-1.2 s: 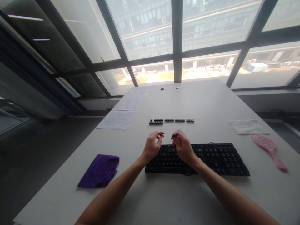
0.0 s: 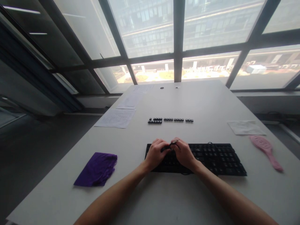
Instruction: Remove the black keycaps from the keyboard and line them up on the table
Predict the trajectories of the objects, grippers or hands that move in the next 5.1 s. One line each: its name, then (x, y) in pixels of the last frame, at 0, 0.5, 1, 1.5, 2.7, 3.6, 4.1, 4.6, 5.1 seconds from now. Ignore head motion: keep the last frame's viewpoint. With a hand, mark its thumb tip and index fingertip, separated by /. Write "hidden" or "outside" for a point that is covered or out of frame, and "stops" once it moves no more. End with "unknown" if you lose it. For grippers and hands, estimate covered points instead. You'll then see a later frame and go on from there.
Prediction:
black keycap puller with wire ends: (172, 145) (173, 142) (176, 138) (176, 138) (180, 136) (179, 136) (175, 140) (171, 147) (178, 140)
black keycap: hidden (168, 148) (163, 136) (164, 126) (163, 122) stops
left hand: (170, 149)/(170, 148) (170, 151)/(169, 143) (165, 138)/(163, 135) (165, 127)/(164, 126) (160, 124)/(162, 122) (162, 124)/(163, 119) (168, 141)/(174, 139) (170, 153)/(174, 150) (174, 149)/(175, 150)
right hand: (173, 145)/(171, 148) (173, 144)/(171, 146) (175, 140)/(174, 143) (175, 141)/(174, 143) (179, 138)/(176, 139) (178, 139)/(176, 140) (177, 142)/(173, 143) (175, 149)/(170, 151) (177, 143)/(177, 147)

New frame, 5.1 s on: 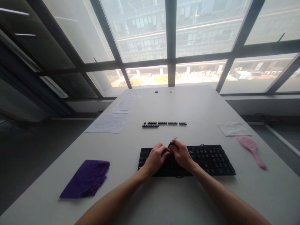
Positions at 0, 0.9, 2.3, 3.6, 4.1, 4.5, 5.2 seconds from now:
black keycap puller with wire ends: (172, 144) (171, 144) (173, 141) (175, 141) (169, 151) (174, 145) (171, 149)
left hand: (168, 153)/(169, 153) (168, 153)/(168, 151) (162, 128)/(162, 126) (166, 149)/(170, 149) (168, 156)/(172, 154) (171, 154)/(172, 153) (172, 152)/(171, 153)

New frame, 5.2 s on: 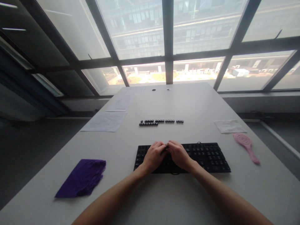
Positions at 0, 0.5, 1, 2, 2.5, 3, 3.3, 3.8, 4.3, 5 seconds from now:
black keycap puller with wire ends: (167, 147) (172, 142) (167, 148) (172, 141) (175, 138) (174, 138) (173, 138) (173, 139) (177, 137) (172, 142)
black keycap: hidden hidden hidden (166, 149) (159, 136) (162, 126) (161, 124) stops
left hand: (168, 150)/(167, 151) (168, 151)/(169, 148) (167, 151)/(167, 146) (169, 152)/(169, 144) (161, 138)/(159, 136) (163, 128)/(163, 127) (161, 125)/(162, 124) (160, 125)/(161, 124) (158, 127)/(160, 126) (164, 149)/(169, 148)
right hand: (169, 147)/(169, 153) (171, 143)/(171, 147) (169, 148)/(164, 151) (172, 143)/(171, 146) (173, 139)/(173, 140) (173, 140)/(172, 142) (172, 141)/(172, 143) (172, 141)/(172, 143) (174, 139)/(173, 141) (174, 143)/(172, 146)

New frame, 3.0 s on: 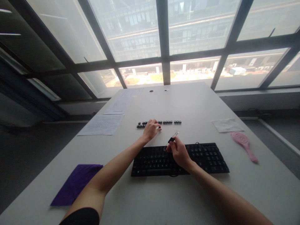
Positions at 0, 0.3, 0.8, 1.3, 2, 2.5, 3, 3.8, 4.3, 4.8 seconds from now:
black keycap puller with wire ends: (172, 139) (171, 140) (170, 141) (174, 139) (170, 144) (162, 151) (166, 147) (166, 148) (170, 143) (170, 143)
black keyboard: (180, 159) (180, 159) (180, 159) (180, 159) (180, 159) (175, 162) stops
black keycap: hidden hidden hidden hidden hidden hidden hidden hidden (166, 154) (158, 133)
left hand: (161, 129)/(161, 128) (159, 126)/(160, 125) (158, 127)/(159, 125) (156, 129)/(157, 128) (162, 151)/(167, 150) (159, 153)/(164, 154) (165, 156)/(166, 155) (165, 155)/(165, 150) (165, 155)/(166, 152) (159, 134)/(159, 134)
right hand: (170, 142)/(170, 144) (170, 143)/(169, 144) (170, 143)/(169, 145) (172, 141)/(171, 143) (171, 145)/(170, 148) (165, 152)/(161, 154) (167, 148)/(166, 153) (167, 150)/(164, 154) (170, 145)/(168, 148) (170, 145)/(168, 148)

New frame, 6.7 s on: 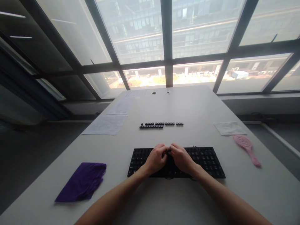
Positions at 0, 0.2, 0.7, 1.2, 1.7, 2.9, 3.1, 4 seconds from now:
black keycap puller with wire ends: (168, 151) (167, 152) (173, 146) (174, 144) (169, 149) (175, 142) stops
black keycap: hidden hidden hidden hidden hidden (170, 152) (164, 134) (165, 126)
left hand: (165, 155)/(169, 155) (167, 157)/(170, 157) (170, 155)/(171, 155) (171, 154)/(172, 152) (170, 155)/(169, 152) (171, 153)/(170, 151) (165, 137)/(164, 135) (166, 128)/(166, 126)
right hand: (172, 152)/(171, 155) (172, 153)/(168, 157) (172, 148)/(172, 153) (175, 146)/(174, 150) (172, 151)/(169, 155) (175, 144)/(174, 147) stops

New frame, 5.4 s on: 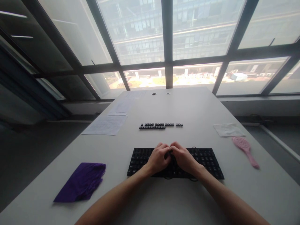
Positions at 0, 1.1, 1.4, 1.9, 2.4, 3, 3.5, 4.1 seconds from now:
black keycap puller with wire ends: (171, 151) (175, 146) (175, 145) (177, 143) (177, 142) (177, 142) (178, 141) (180, 140)
black keycap: hidden hidden hidden (173, 153) (167, 138) (169, 127) stops
left hand: (169, 155)/(174, 154) (173, 156)/(174, 154) (173, 154)/(173, 152) (173, 155)/(176, 151) (168, 140)/(168, 138) (169, 129)/(169, 128) (167, 128)/(168, 127) (170, 151)/(174, 152)
right hand: (174, 152)/(170, 154) (176, 148)/(177, 152) (175, 147)/(175, 151) (177, 145)/(176, 147) (177, 144)/(175, 145) (176, 145)/(175, 146) (177, 144)/(176, 146) (180, 142)/(179, 145)

